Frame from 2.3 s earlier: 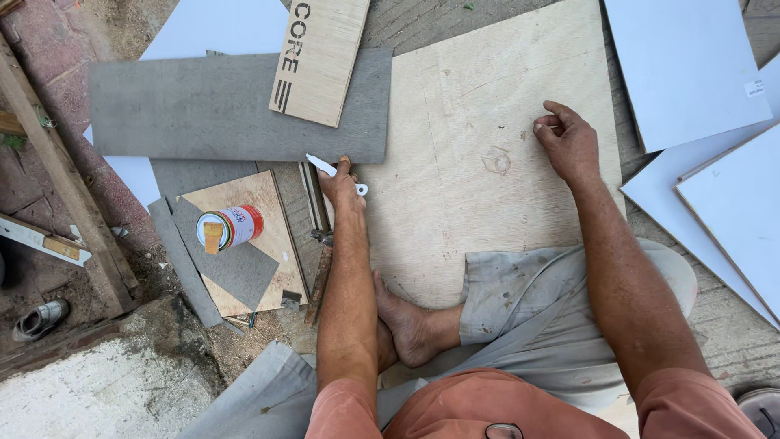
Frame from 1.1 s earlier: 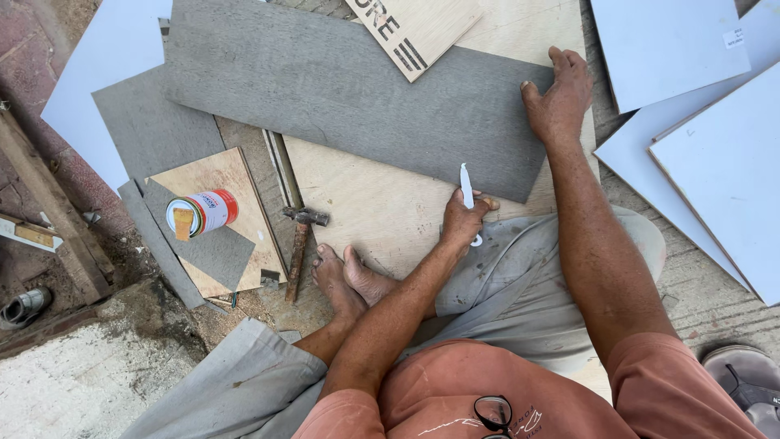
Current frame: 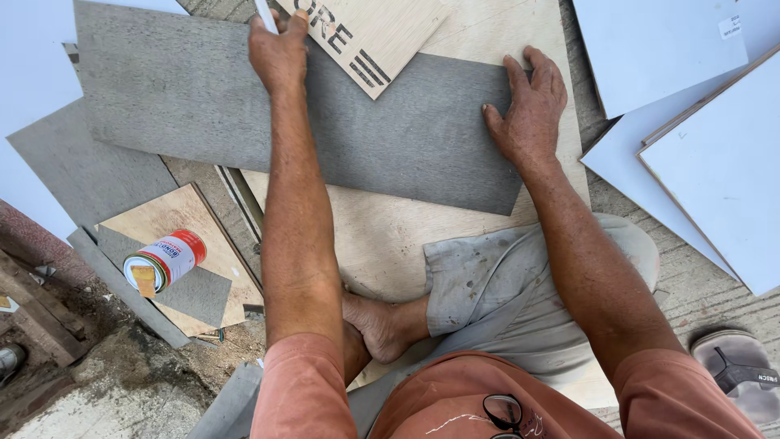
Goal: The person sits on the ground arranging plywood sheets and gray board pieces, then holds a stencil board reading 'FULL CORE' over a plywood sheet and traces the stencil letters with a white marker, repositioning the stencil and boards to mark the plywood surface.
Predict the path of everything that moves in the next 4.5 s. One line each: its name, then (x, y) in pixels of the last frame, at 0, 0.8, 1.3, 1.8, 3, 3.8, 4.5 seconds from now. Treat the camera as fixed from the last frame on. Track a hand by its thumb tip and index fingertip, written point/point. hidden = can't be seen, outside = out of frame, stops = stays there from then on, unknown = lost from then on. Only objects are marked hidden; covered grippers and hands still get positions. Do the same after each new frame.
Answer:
large gray laminate sheet: (311, 112) (314, 124) (242, 109) stops
FULL CORE plywood board: (366, 34) (319, 8) (501, 135) (468, 117) (468, 103) (455, 106) (444, 121)
white scoring knife: (266, 15) (228, 29) (381, 180) (288, 156) (283, 166) (278, 178) (268, 179)
left hand: (303, 5)/(280, 6) (264, 25)/(248, 12) (400, 160)/(395, 161) (324, 176)/(296, 139) (316, 169)/(295, 150) (309, 174)/(287, 156) (302, 172)/(278, 156)
right hand: (486, 111)/(509, 63) (491, 90)/(511, 49) (445, 134)/(458, 83) (441, 137)/(460, 87) (452, 151)/(467, 107) (453, 155)/(464, 115) (447, 152)/(450, 118)

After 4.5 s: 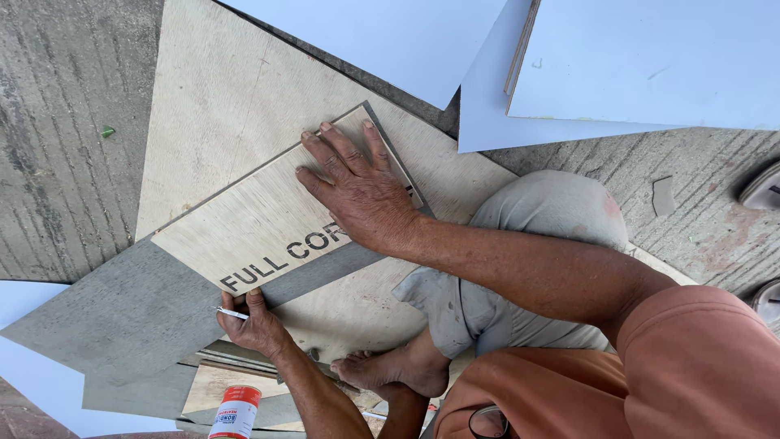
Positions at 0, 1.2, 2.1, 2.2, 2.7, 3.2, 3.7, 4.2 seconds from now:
FULL CORE plywood board: (292, 205) (319, 198) (296, 209) (296, 208) (304, 175) (285, 171) (283, 183) (291, 176)
white scoring knife: (234, 315) (251, 306) (243, 313) (243, 314) (225, 302) (260, 300) (186, 228) (184, 208)
left hand: (254, 285)/(228, 287) (268, 280)/(240, 282) (263, 287)/(236, 288) (261, 285)/(235, 286) (246, 291)/(222, 289) (257, 300)/(240, 286) (190, 238)/(207, 231) (187, 217)/(183, 209)
right hand: (332, 205)/(306, 176) (350, 202)/(324, 160) (338, 218)/(308, 182) (340, 219)/(311, 184) (348, 175)/(316, 137) (253, 208)/(214, 178) (238, 215)/(201, 185) (244, 208)/(209, 178)

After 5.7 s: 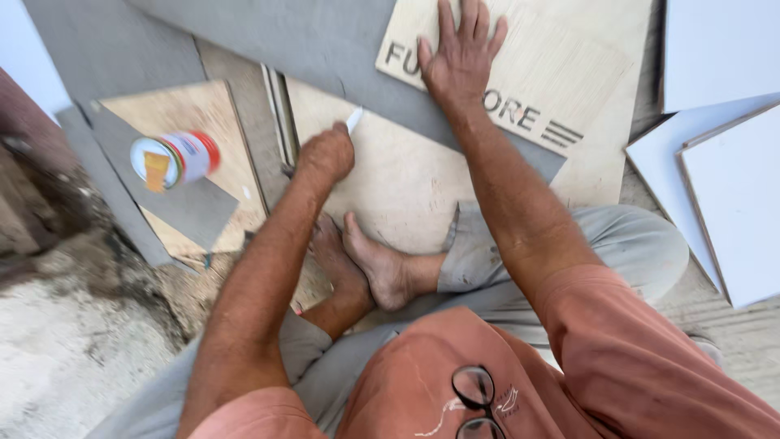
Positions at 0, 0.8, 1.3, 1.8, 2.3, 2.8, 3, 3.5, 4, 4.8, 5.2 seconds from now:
large gray laminate sheet: (305, 39) (305, 39) (305, 39) (305, 39) (268, 8) (174, 4) outside outside stops
FULL CORE plywood board: (506, 63) (506, 64) (500, 63) (500, 67) (506, 69) (504, 70) (503, 70) (500, 64) (500, 64) (494, 77) (479, 69)
white scoring knife: (352, 122) outside outside (358, 118) (226, 80) (139, 101) (99, 58) (359, 151) (338, 124) (335, 130) (342, 149)
narrow gray laminate strip: hidden hidden hidden hidden hidden (465, 135) (465, 135) (465, 135) (465, 135) (467, 148) (441, 134)
left hand: (339, 139)/(337, 135) outside/(391, 4) (401, 4)/(401, 4) (350, 138)/(347, 140) (251, 44)/(232, 48) (174, 60)/(163, 80) (142, 37)/(117, 41) (379, 129)/(370, 134) (364, 135)/(344, 112) (356, 125)/(343, 127) (334, 89)/(320, 85)
right hand: (415, 33)/outside (422, 49)/(449, 4) (424, 45)/outside (410, 43)/outside (408, 46)/(435, 2) (412, 46)/outside (412, 45)/outside (545, 61)/(598, 6) (637, 52)/(652, 32) (559, 74)/(593, 43) (539, 95)/(566, 58)

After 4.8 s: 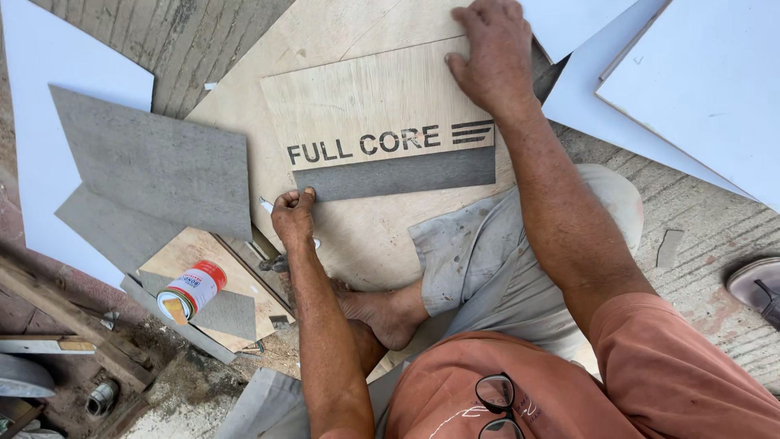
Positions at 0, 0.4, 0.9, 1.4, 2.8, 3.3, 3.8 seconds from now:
FULL CORE plywood board: (380, 104) (366, 103) (358, 100) (377, 103) hidden (411, 108) (414, 98)
white scoring knife: (278, 216) (292, 228) (292, 228) (292, 228) (293, 213) (298, 140) hidden
narrow gray laminate strip: (395, 174) (366, 174) (329, 149) (336, 144) (338, 195) stops
left hand: (310, 191)/(302, 196) (279, 171)/(268, 173) (242, 109)/(230, 104) (257, 98)/(242, 87) (314, 208)/(297, 210) (320, 131)/(324, 122) (326, 59)/(334, 72)
right hand: (450, 58)/(464, 13) (438, 90)/(444, 43) (433, 148)/(435, 96) (443, 152)/(448, 123) unknown

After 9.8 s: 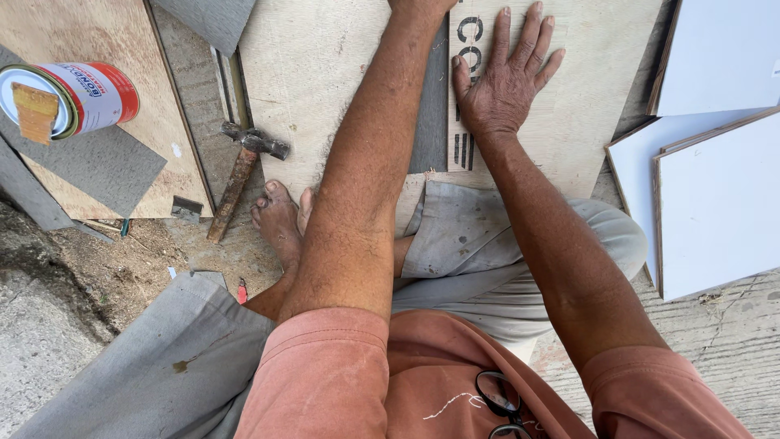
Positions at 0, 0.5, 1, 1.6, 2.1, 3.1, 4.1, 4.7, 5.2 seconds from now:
FULL CORE plywood board: (524, 76) (515, 90) (505, 103) (506, 53) (514, 68) (498, 54) (499, 94) (496, 96) (497, 86)
white scoring knife: hidden (436, 77) (422, 187) (297, 89) stops
narrow gray laminate strip: (431, 116) (431, 116) (431, 116) (438, 51) (439, 63) (489, 63) (442, 87) (439, 87) outside

